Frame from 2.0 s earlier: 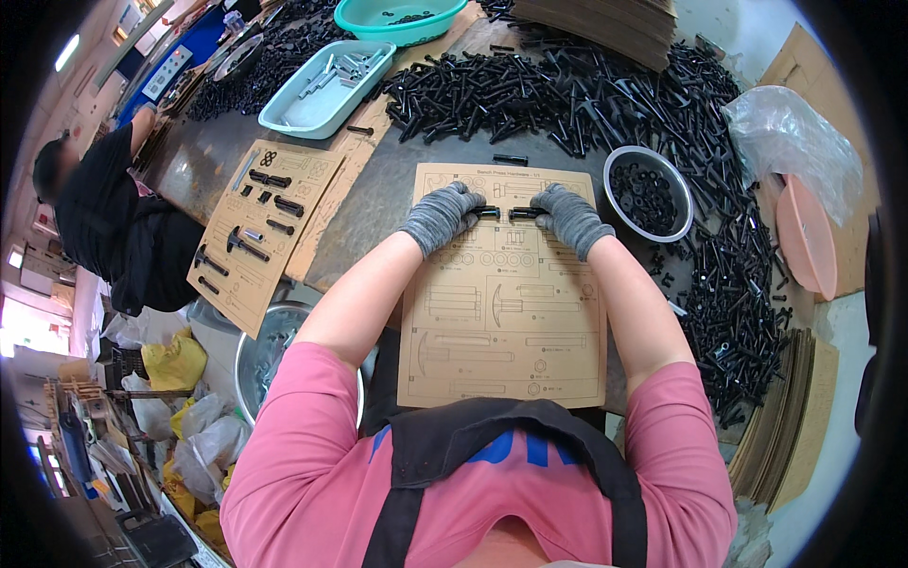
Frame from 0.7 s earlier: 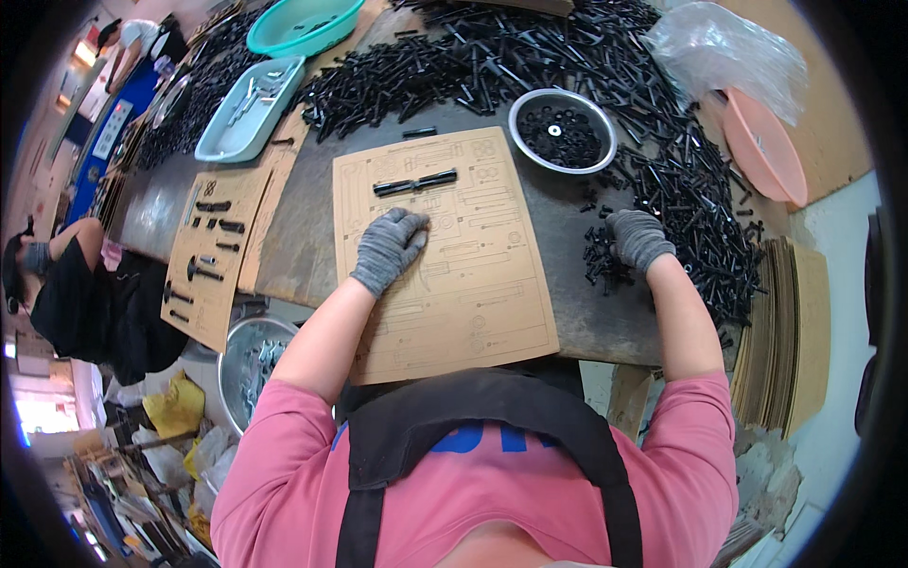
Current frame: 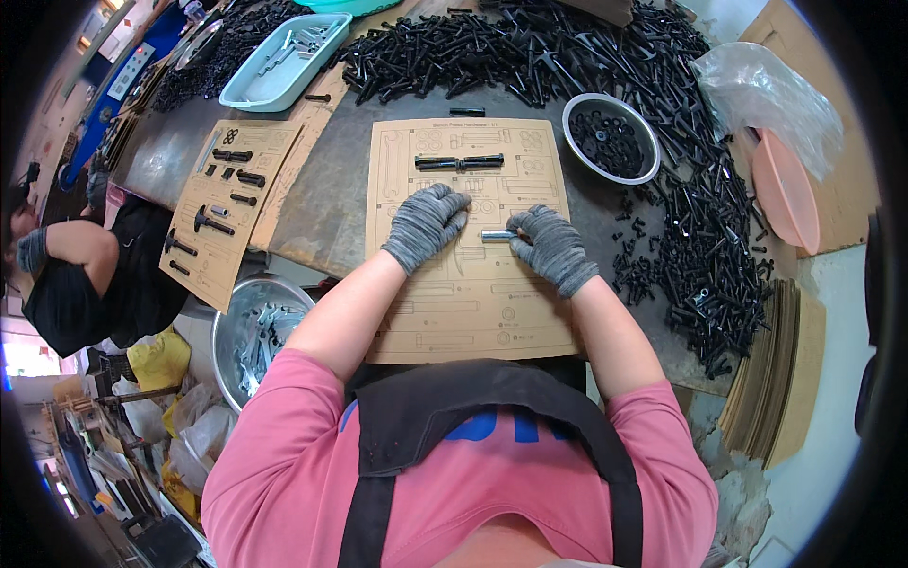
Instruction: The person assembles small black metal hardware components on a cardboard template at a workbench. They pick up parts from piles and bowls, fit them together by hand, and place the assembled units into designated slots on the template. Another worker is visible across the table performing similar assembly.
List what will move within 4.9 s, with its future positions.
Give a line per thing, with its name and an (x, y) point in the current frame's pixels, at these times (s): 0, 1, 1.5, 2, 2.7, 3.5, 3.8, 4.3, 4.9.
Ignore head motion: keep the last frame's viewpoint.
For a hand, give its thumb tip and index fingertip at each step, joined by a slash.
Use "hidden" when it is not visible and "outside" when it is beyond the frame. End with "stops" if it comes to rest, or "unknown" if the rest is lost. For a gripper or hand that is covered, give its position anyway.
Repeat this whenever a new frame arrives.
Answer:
black T-head anchor bolt: hidden hidden (680, 133) (653, 159) (507, 252) (412, 302) (416, 304) (426, 311) (465, 308)
black T-head anchor bolt: hidden hidden (683, 133) (658, 162) (608, 225) (502, 247) stops
left hand: (464, 215)/(466, 202) (455, 222)/(459, 210) (457, 224)/(459, 213) (454, 217)/(459, 205) (478, 254)/(466, 245) (391, 300)/(390, 283) (395, 310)/(402, 279) (396, 331)/(402, 301) (388, 289)/(393, 256)
right hand: (514, 243)/(512, 229) (677, 155)/(695, 136) (679, 140)/(681, 142) (650, 174)/(650, 164) (584, 233)/(594, 213) (550, 255)/(551, 238) (548, 253)/(550, 236) (483, 307)/(483, 292) (651, 280)/(663, 270)

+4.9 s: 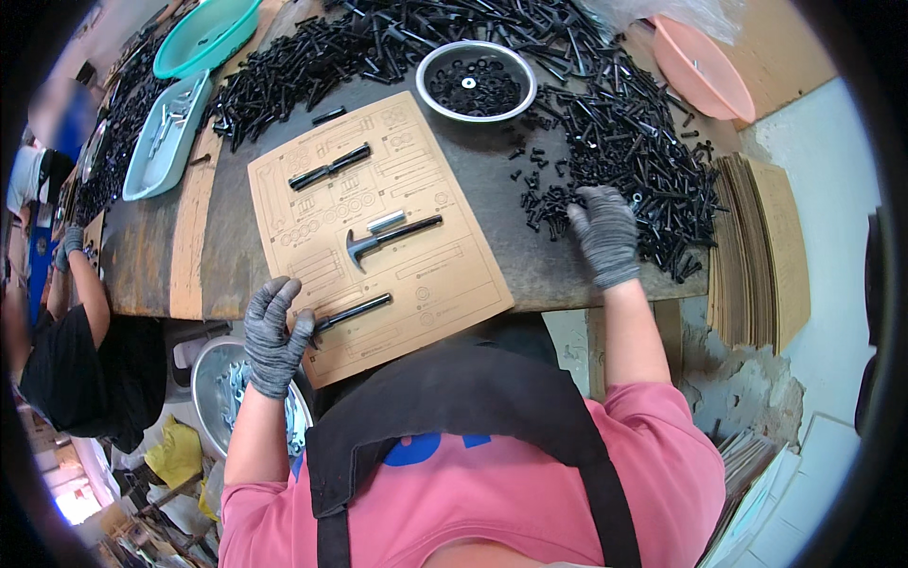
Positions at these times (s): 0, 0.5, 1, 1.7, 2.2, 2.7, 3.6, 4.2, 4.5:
pair of black bolts: hidden hidden hidden (611, 228) (484, 156) (408, 152) (410, 158) stops
slim black bolt: hidden hidden hidden hidden (484, 184) (422, 174) (417, 187) (417, 187) (421, 179)
black hex bolt: hidden hidden hidden hidden (511, 162) (436, 145) (506, 182) (516, 190) (515, 191)
left hand: (305, 315)/(296, 284) (465, 268)/(478, 242) (575, 232)/(582, 221) (599, 234)/(605, 218) (476, 174)/(478, 172) (401, 158)/(394, 152) (406, 171)/(401, 151) (404, 165)/(386, 145) (410, 189)/(412, 178)
right hand: (571, 206)/(582, 191) (606, 241)/(607, 212) (600, 250)/(598, 232) (612, 261)/(615, 242) (492, 168)/(493, 161) (426, 159)/(428, 137) (491, 191)/(490, 173) (503, 200)/(503, 181) (502, 205)/(502, 183)

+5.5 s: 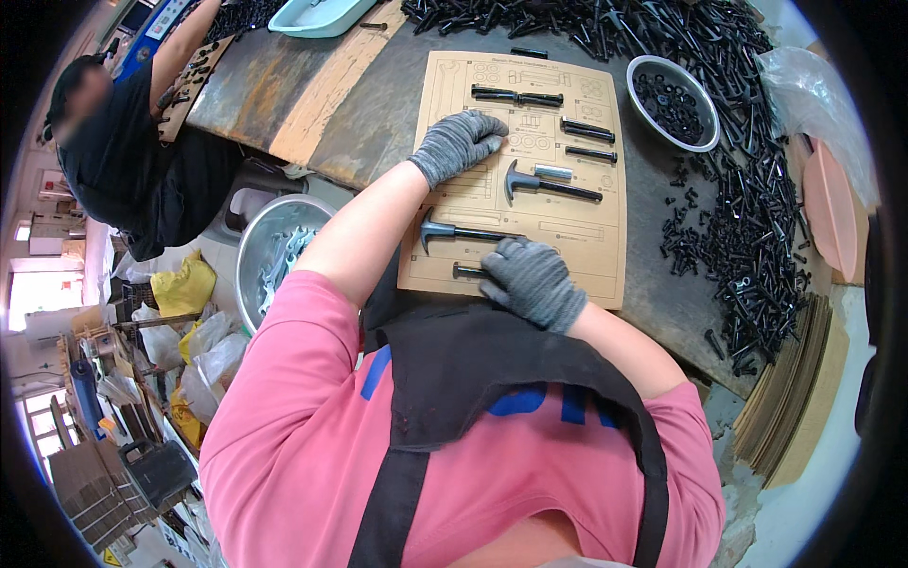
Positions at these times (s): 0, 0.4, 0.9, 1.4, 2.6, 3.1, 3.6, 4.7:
bunch of small black screws: hidden hidden hidden (663, 227) (517, 128) (519, 127) (518, 129) (529, 122)
left hand: (502, 143)/(502, 133) (497, 140)/(499, 130) (626, 219)/(640, 194) (647, 228)/(653, 218) (516, 128)/(519, 123) (510, 127)/(520, 112) (501, 146)/(497, 122) (528, 130)/(528, 111)
right hand: (484, 281)/(492, 268) (500, 286)/(503, 269) (677, 287)/(695, 275) (669, 273)/(680, 257) (596, 144)/(594, 138) (537, 121)/(534, 114) (540, 124)/(542, 116) (637, 167)/(637, 153)

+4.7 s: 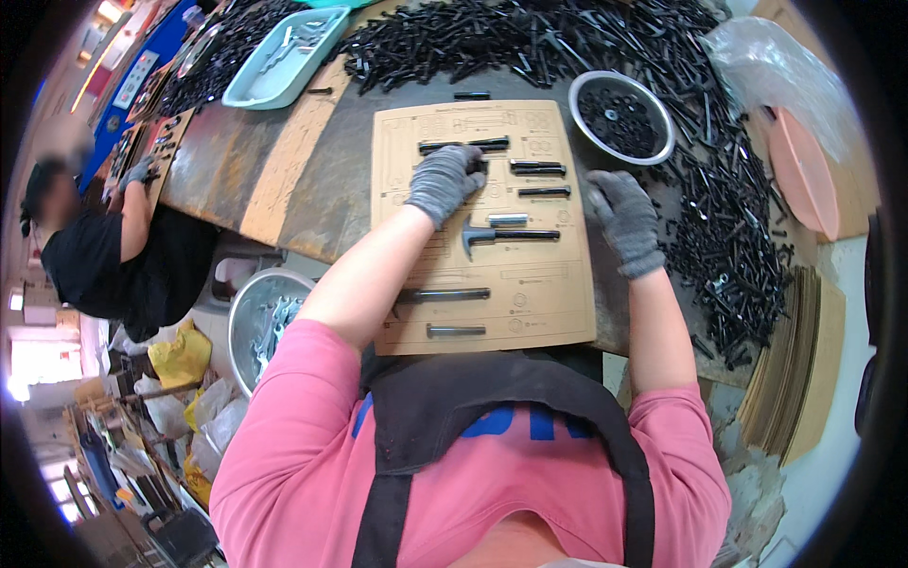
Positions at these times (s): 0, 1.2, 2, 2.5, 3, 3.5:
bunch of small black screws: hidden (624, 241) (418, 176) (430, 174) (440, 174) (442, 172)
left hand: (481, 177)/(478, 157) (607, 250)/(612, 240) (409, 185)/(423, 168) (436, 187)/(428, 166) stops
right hand: (592, 194)/(591, 179) (643, 288)/(646, 280) (525, 195)/(527, 185) (447, 170)/(444, 165) (460, 167)/(462, 162) (445, 161)/(449, 159)

